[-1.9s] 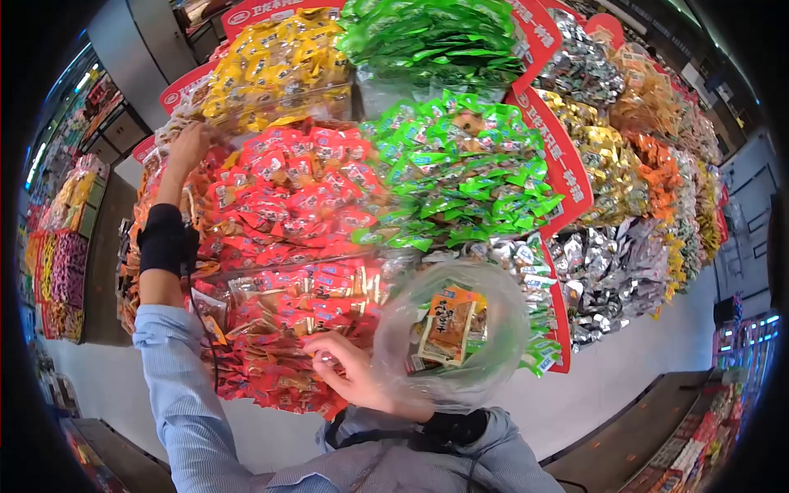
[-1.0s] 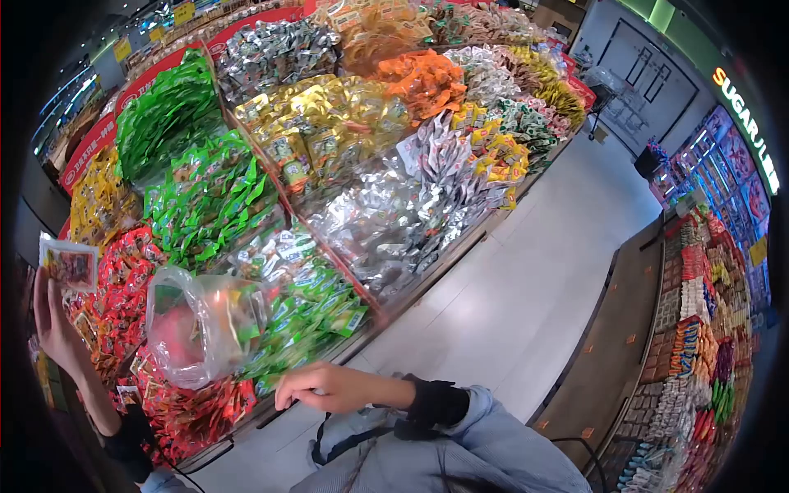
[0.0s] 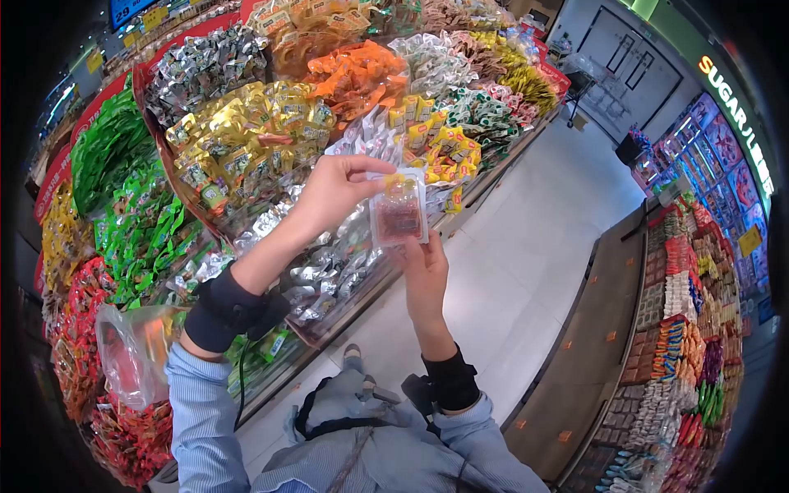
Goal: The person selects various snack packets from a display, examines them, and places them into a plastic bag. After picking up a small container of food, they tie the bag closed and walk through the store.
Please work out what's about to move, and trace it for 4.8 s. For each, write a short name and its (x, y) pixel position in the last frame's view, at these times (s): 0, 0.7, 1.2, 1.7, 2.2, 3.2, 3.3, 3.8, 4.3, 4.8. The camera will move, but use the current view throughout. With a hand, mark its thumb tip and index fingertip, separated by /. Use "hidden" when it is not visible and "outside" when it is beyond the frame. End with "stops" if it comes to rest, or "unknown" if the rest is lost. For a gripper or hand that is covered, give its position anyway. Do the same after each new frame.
small white-edged snack packet with red contents: (399, 208) (400, 152) (403, 138) (419, 133) (420, 130) (409, 153) (406, 153) (403, 150) (406, 149) (413, 143)
left hand: (382, 187)/(390, 174) (389, 133)/(394, 135) (390, 120)/(392, 125) (406, 116)/(408, 118) (406, 105)/(413, 107) (407, 134)/(401, 137) (406, 133)/(398, 137) (403, 129)/(395, 135) (402, 130)/(398, 135) (399, 117)/(407, 124)
right hand: (411, 239)/(409, 222) (409, 172)/(421, 162) (412, 155)/(423, 144) (430, 151)/(440, 141) (431, 146)/(434, 137) (424, 156)/(399, 149) (423, 156)/(397, 149) (423, 152)/(398, 144) (425, 150)/(398, 145) (424, 156)/(425, 146)

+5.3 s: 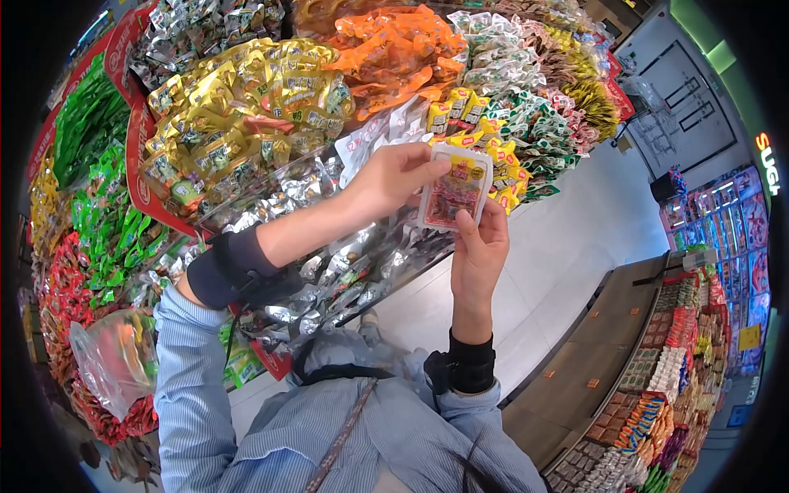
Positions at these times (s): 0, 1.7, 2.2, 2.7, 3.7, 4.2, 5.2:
small white-edged snack packet with red contents: (456, 189) (450, 195) (444, 197) (420, 198) (402, 200) (393, 232) (404, 209)
left hand: (447, 163)/(445, 172) (439, 167)/(444, 182) (438, 179)/(440, 176) (416, 177)/(421, 172) (395, 163)/(406, 168) (415, 186)/(429, 181) (394, 186)/(399, 181)

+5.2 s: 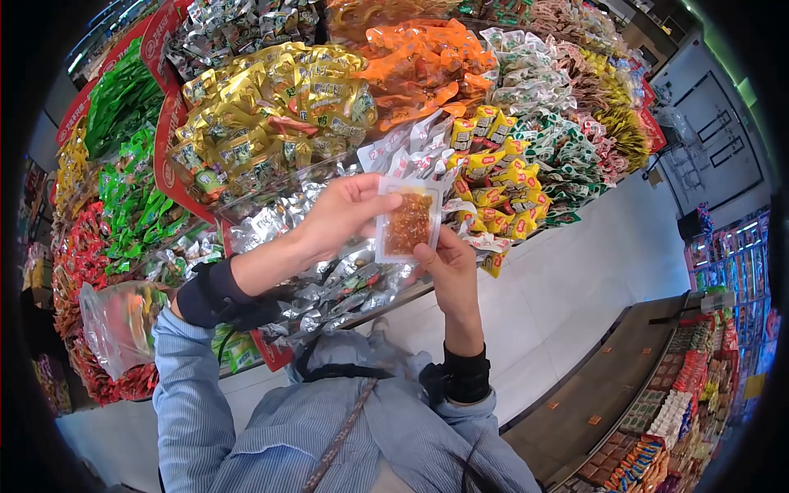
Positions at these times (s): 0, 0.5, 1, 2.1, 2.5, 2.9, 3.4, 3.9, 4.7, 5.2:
small white-edged snack packet with red contents: (408, 222) (413, 226) (427, 231) (413, 234) (392, 236) (408, 220) (422, 215) (431, 215) (455, 244) (437, 222)
left hand: (398, 198)/(406, 193) (405, 202)/(417, 196) (423, 217)/(425, 209) (404, 232)/(415, 220) (406, 228)/(409, 215) (418, 207)/(426, 193) (434, 201)/(437, 183) (436, 194)/(442, 181) (449, 228)/(472, 195) (427, 198)/(435, 191)
right hand: (419, 245)/(412, 226) (423, 249)/(417, 229) (433, 250)/(428, 232) (407, 240)/(401, 234) (401, 249)/(395, 242) (408, 248)/(404, 228) (428, 240)/(420, 222) (441, 244)/(432, 225) (468, 273)/(432, 280) (465, 245)/(468, 221)

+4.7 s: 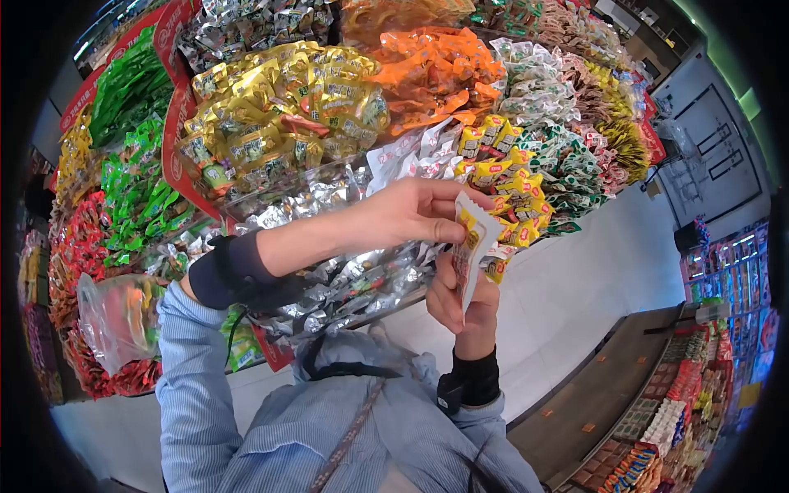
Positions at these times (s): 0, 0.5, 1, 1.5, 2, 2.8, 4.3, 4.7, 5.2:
small white-edged snack packet with red contents: (471, 249) (453, 226) (457, 232) (456, 232) (442, 234) (318, 250) (97, 338) (114, 339) (104, 330)
left hand: (469, 233)/(488, 202) (444, 204)/(450, 196) (446, 208)/(453, 203) (444, 208)/(453, 203) (434, 212)/(438, 207) (286, 267)/(288, 255) (84, 334)/(77, 318) (92, 344)/(96, 330) (76, 319)/(77, 323)
right hand: (482, 277)/(446, 283) (477, 250)/(480, 227) (481, 255)/(487, 233) (477, 252)/(486, 233) (463, 249)/(469, 234) (323, 271)/(320, 236) (155, 336)/(152, 338) (77, 307)/(81, 278) (95, 266)/(93, 267)

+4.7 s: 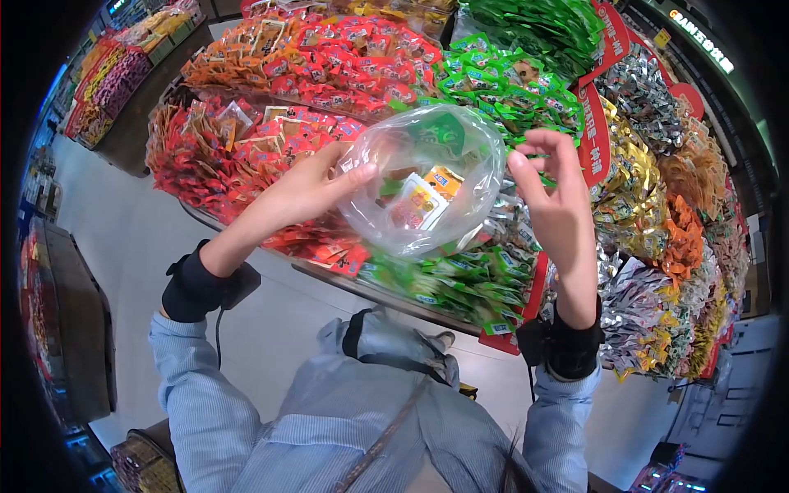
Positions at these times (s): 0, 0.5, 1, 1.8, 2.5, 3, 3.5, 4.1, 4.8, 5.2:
small white-edged snack packet with red contents: (415, 205) (432, 190) (502, 219) (507, 224) (511, 227) (506, 219) (520, 222) (509, 221) (494, 216) (496, 224)
clear plastic bag of snacks: (422, 182) (439, 177) (524, 179) (457, 226) (508, 182) (500, 198) (520, 185) (515, 185) (494, 178) (499, 189)
left hand: (369, 173)/(356, 156) (386, 123)/(388, 130) (503, 94)/(499, 108) (418, 185)/(433, 184) (475, 117)/(457, 157) (476, 151)/(465, 172) (463, 96)/(464, 113) (422, 247)/(475, 119) (500, 164)/(511, 166) (501, 148)/(518, 132)
right hand: (513, 155)/(531, 139) (507, 134)/(504, 131) (622, 163)/(623, 177) (500, 273)/(501, 273) (606, 159)/(600, 191) (585, 180)/(587, 204) (617, 164)/(621, 189) (645, 161)/(644, 190) (519, 198)/(519, 165) (573, 181)/(555, 151)

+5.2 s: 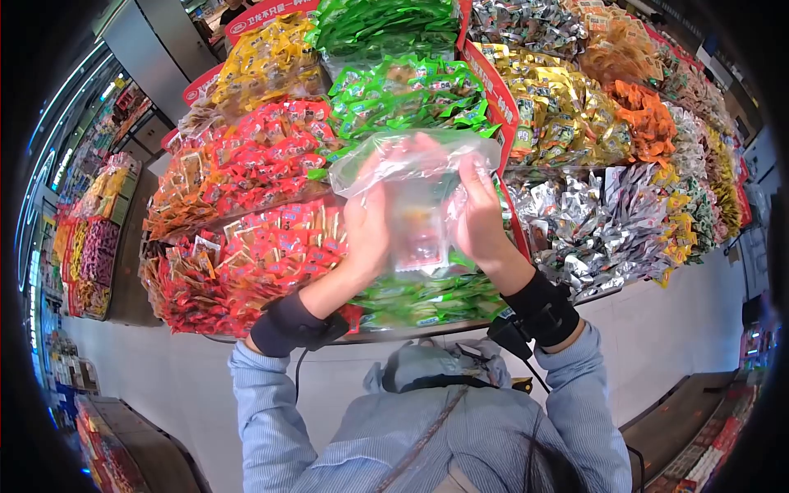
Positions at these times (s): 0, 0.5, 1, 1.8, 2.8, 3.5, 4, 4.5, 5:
small white-edged snack packet with red contents: (417, 238) (427, 251) (423, 262) hidden (410, 282) (420, 285) (413, 292) (420, 294) (419, 269)
clear plastic bag of snacks: (417, 201) (428, 223) (426, 247) (437, 250) (410, 268) (416, 271) (404, 274) (409, 279) (410, 251)
left hand: (378, 176)/(391, 149) (398, 175)/(405, 178) (413, 232)/(431, 222) (427, 276)/(442, 260) (413, 258)/(417, 253) (403, 262)/(403, 256) (394, 262)/(391, 246) (396, 259)/(389, 256) (378, 248)/(375, 249)
right hand: (464, 156)/(434, 140) (479, 154)/(452, 165) (429, 217)/(425, 210) (437, 232)/(419, 212) (440, 263)/(444, 245) (442, 262)/(434, 240) (416, 248)/(407, 234) (426, 257)/(419, 245) (469, 260)/(471, 255)

